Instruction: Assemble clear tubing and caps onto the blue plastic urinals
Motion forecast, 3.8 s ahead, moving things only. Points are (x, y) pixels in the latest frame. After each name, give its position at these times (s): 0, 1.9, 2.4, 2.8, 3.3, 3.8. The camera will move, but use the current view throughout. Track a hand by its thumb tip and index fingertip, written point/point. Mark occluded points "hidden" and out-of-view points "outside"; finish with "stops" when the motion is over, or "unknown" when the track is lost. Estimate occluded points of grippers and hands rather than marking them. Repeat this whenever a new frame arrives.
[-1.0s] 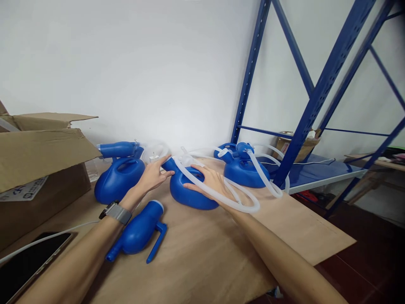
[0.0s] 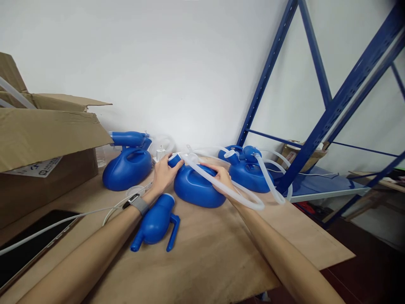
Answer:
blue plastic urinal jug: (199, 187) (206, 186) (203, 190) (206, 191) (208, 193) (206, 195)
clear corrugated tubing: (233, 194) (241, 180) (242, 183) (238, 180) (231, 188) (230, 197)
left hand: (182, 159)/(174, 151) (201, 150)/(194, 134) (197, 145)/(194, 140) (192, 140)/(193, 142) (178, 173)/(176, 159) (183, 170)/(186, 164)

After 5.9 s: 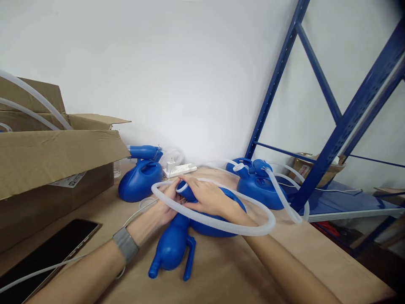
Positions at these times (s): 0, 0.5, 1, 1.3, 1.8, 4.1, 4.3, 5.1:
blue plastic urinal jug: (215, 213) (219, 211) (220, 211) (220, 210) (222, 210) (226, 204) stops
blue urinal funnel with handle: (171, 244) (171, 244) (171, 244) (171, 244) (171, 244) (171, 249) (172, 244) (180, 215)
clear corrugated tubing: (221, 225) (220, 235) (219, 236) (217, 238) (217, 239) (219, 253) (221, 248) (228, 232)
right hand: (184, 203)/(178, 176) (182, 196)/(181, 179) (181, 197)/(179, 180) (181, 197)/(179, 178) (180, 189)/(186, 173) (183, 260)/(178, 216) (183, 247)/(181, 203) (189, 207)/(182, 206)

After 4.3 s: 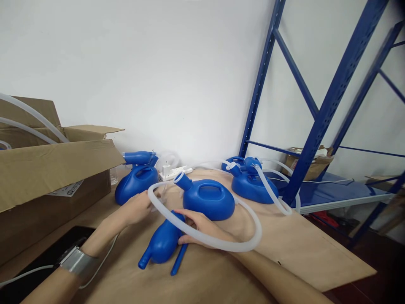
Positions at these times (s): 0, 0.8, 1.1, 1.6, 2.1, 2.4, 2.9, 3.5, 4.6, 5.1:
blue urinal funnel with handle: (165, 241) (170, 213) (171, 212) (176, 222) (177, 222) (182, 229) (176, 221) (178, 232) stops
clear corrugated tubing: (213, 242) (216, 226) (216, 233) (214, 232) (215, 230) (217, 230) (215, 228) (215, 223) (216, 209) (218, 208)
left hand: (155, 193)/(158, 187) (171, 186)/(176, 185) (180, 212)/(179, 183) (182, 212)/(181, 186) (180, 203)/(182, 191) (179, 212)/(185, 205) (180, 203)/(183, 191) (175, 215)/(182, 201) (180, 207)/(181, 214) (182, 202)/(181, 204)
right hand: (177, 244)/(175, 203) (179, 206)/(174, 206) (179, 201)/(189, 183) (175, 227)/(179, 188) (176, 226)/(179, 189) (180, 216)/(179, 197) (184, 198)/(181, 192) (186, 202)/(179, 209) (183, 197)/(187, 210) (181, 204)/(182, 213)

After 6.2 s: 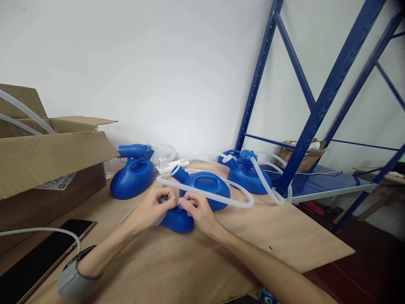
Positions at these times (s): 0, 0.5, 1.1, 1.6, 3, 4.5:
blue urinal funnel with handle: (177, 219) (178, 220) (177, 218) (156, 204) (176, 213) (168, 206)
clear corrugated tubing: (214, 198) (214, 198) (214, 198) (214, 198) (218, 238) (218, 240)
left hand: (181, 197)/(172, 208) (179, 202)/(172, 211) (179, 198)/(176, 204) (156, 193)/(154, 185) (173, 211)/(169, 202) (164, 198)/(159, 197)
right hand: (178, 198)/(184, 209) (180, 205)/(184, 205) (181, 195)/(186, 207) (183, 189)/(172, 181) (213, 176)/(214, 173) (221, 188)/(213, 182)

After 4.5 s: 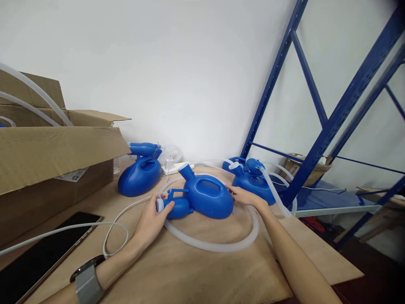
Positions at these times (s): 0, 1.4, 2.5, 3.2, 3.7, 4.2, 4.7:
blue urinal funnel with handle: (176, 208) (173, 199) (170, 202) (169, 215) (163, 192) (167, 195) (171, 199)
clear corrugated tubing: (221, 247) (221, 244) (215, 247) stops
left hand: (173, 199)/(166, 197) (166, 193)/(159, 193) (168, 201)/(154, 194) (171, 214)/(151, 204) (163, 190)/(145, 188) (164, 192)/(150, 191) (168, 197)/(153, 193)
right hand: (227, 195)/(219, 188) (232, 183)/(227, 182) (203, 198)/(197, 189) (199, 214)/(196, 205) (210, 192)/(208, 193) (203, 192)/(198, 183) (199, 196)/(196, 191)

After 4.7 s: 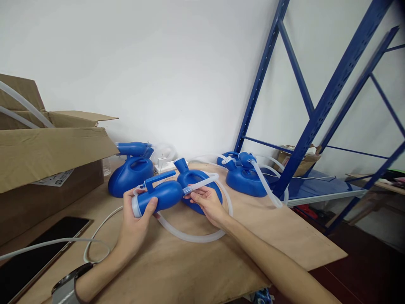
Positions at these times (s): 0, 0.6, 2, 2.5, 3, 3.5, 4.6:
right hand: (189, 192)/(187, 188) (190, 193)/(184, 195) (189, 194)/(187, 202) (190, 193)/(188, 202) (190, 195)/(189, 205) (189, 194)/(189, 206) (187, 194)/(186, 205)

